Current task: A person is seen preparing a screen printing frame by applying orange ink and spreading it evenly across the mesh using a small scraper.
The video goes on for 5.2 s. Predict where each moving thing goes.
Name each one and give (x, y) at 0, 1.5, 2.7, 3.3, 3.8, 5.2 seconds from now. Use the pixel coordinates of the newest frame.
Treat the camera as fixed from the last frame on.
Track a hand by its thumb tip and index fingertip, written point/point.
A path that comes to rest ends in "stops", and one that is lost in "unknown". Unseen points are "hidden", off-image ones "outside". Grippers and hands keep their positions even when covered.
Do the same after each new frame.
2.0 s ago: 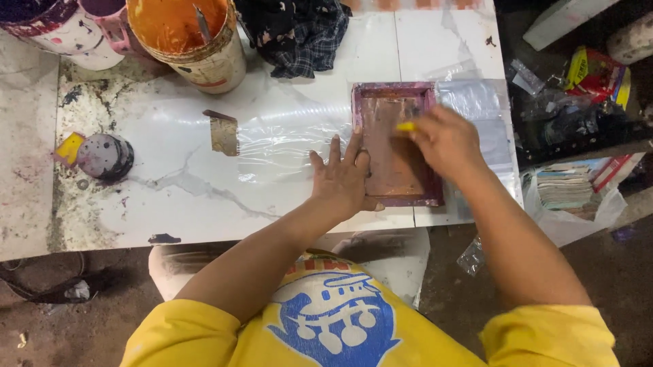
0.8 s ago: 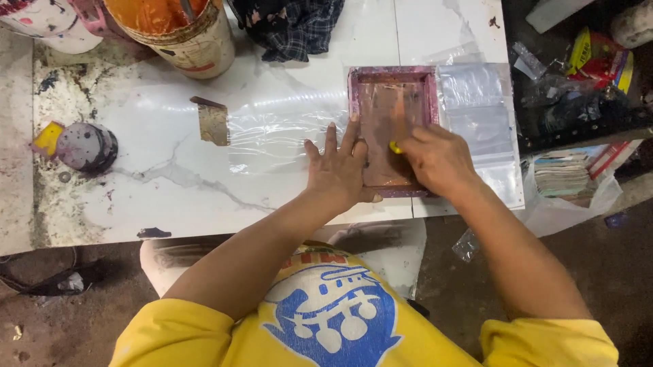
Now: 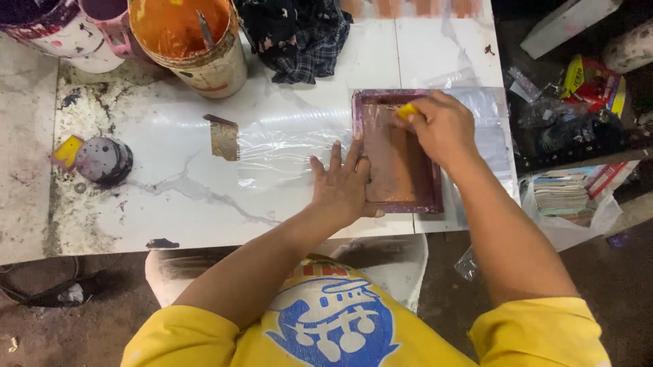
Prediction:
small yellow scraper: (407, 111) (396, 198) (406, 111) (395, 142) (406, 137) (401, 137)
right hand: (410, 118)/(412, 110) (408, 196)/(408, 202) (407, 118)/(414, 115) (402, 144)/(403, 148) (412, 145)/(413, 140) (404, 142)/(405, 132)

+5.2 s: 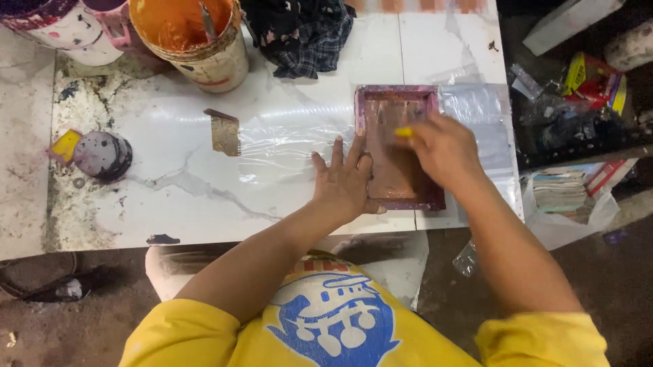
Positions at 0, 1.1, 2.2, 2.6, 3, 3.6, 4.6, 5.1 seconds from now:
small yellow scraper: (404, 133) (407, 141) (398, 97) (396, 126) (397, 187) (403, 97) (408, 175) (401, 108)
right hand: (407, 138)/(408, 128) (413, 147)/(414, 137) (407, 99)/(406, 98) (404, 132)/(407, 134) (409, 196)/(407, 191) (409, 101)/(410, 101) (411, 181)/(414, 174) (402, 115)/(405, 108)

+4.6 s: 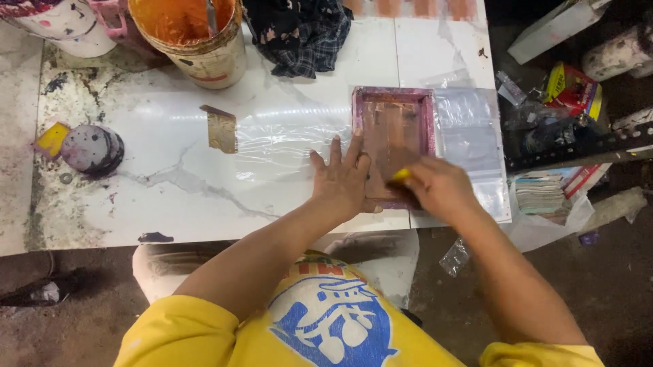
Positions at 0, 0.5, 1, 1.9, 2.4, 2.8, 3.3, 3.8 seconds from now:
small yellow scraper: (402, 175) (395, 110) (393, 97) (394, 188) (400, 105) (396, 102) (389, 156) (397, 184)
right hand: (404, 181)/(407, 174) (396, 117)/(399, 110) (398, 103)/(399, 99) (398, 192)/(401, 188) (403, 113)/(404, 106) (404, 108)/(403, 106) (398, 159)/(399, 164) (404, 188)/(405, 186)

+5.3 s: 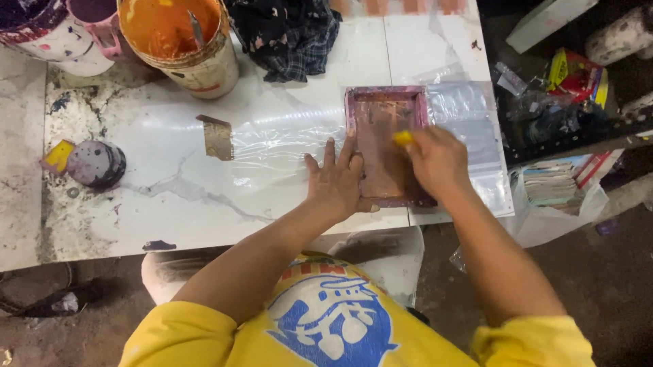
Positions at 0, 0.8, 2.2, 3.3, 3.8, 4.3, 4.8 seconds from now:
small yellow scraper: (403, 138) (394, 162) (389, 118) (381, 103) (386, 185) (394, 200) (398, 201)
left hand: (373, 207)/(357, 161) (374, 205)/(357, 161) (373, 206)/(356, 161) (376, 209)/(357, 164) (375, 208)/(357, 164) (374, 210)/(356, 162) (370, 189)/(358, 156)
right hand: (406, 147)/(410, 142) (401, 166)/(399, 162) (392, 121)/(392, 119) (386, 107)/(385, 103) (398, 189)/(396, 193) (405, 222)/(402, 199) (439, 220)/(448, 205)

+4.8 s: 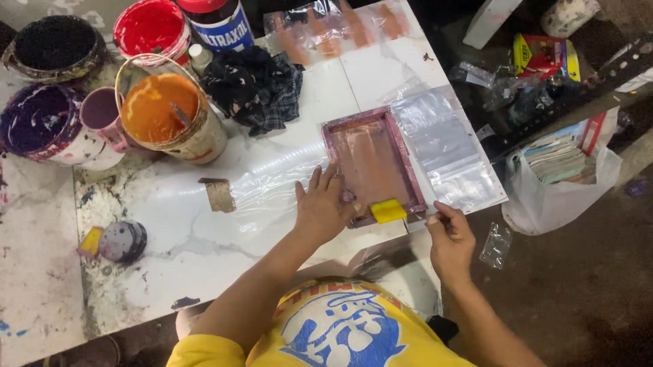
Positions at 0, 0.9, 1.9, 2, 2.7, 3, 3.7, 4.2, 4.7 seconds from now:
small yellow scraper: (388, 211) (388, 211) (388, 211) (388, 211) (388, 211) (395, 209) (404, 207) (452, 203) (444, 207)
pink wooden screen printing frame: (373, 167) (373, 167) (373, 167) (373, 167) (374, 168) (376, 165) (381, 161) (428, 134) (429, 137)
left hand: (358, 205)/(342, 178) (285, 218)/(264, 193) (269, 213)/(259, 193) (269, 213)/(259, 193) (269, 212)/(258, 192) (269, 212)/(258, 192) (269, 213)/(259, 193) (267, 215)/(255, 196) (251, 218)/(222, 206)
right hand: (433, 220)/(437, 203) (417, 186)/(425, 178) (411, 193)/(421, 185) (412, 192)/(421, 185) (414, 189)/(423, 189) (414, 190)/(422, 188) (421, 185)/(424, 187) (458, 180)/(460, 176) (463, 186)/(463, 183)

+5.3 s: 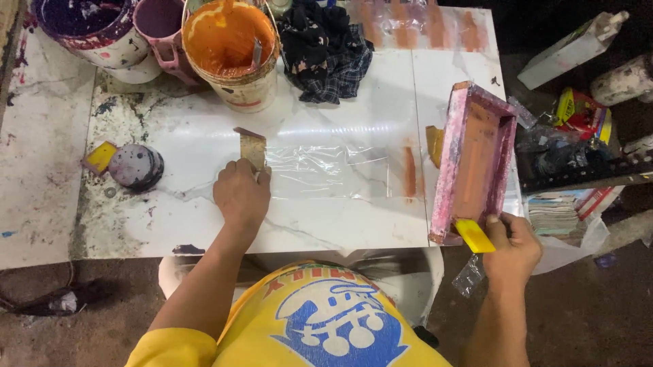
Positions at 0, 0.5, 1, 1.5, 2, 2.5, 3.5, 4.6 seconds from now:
small yellow scraper: (473, 236) (474, 240) (473, 244) (472, 243) (466, 242) (479, 245) (492, 242) (492, 242)
pink wooden screen printing frame: (473, 165) (476, 169) (473, 172) (473, 174) (467, 171) (484, 176) (501, 175) (501, 177)
left hand: (261, 170)/(250, 175) (266, 173)/(252, 176) (322, 200)/(308, 167) (276, 163)/(259, 139) (273, 156)/(264, 142) (359, 162)/(354, 142) (398, 139)/(379, 147) (384, 122)/(382, 112)
right hand: (494, 219)/(494, 215) (497, 224)/(498, 220) (497, 228)/(498, 222) (497, 228)/(498, 222) (490, 225)/(493, 220) (503, 230)/(507, 226) (516, 224)/(521, 220) (516, 224)/(519, 222)

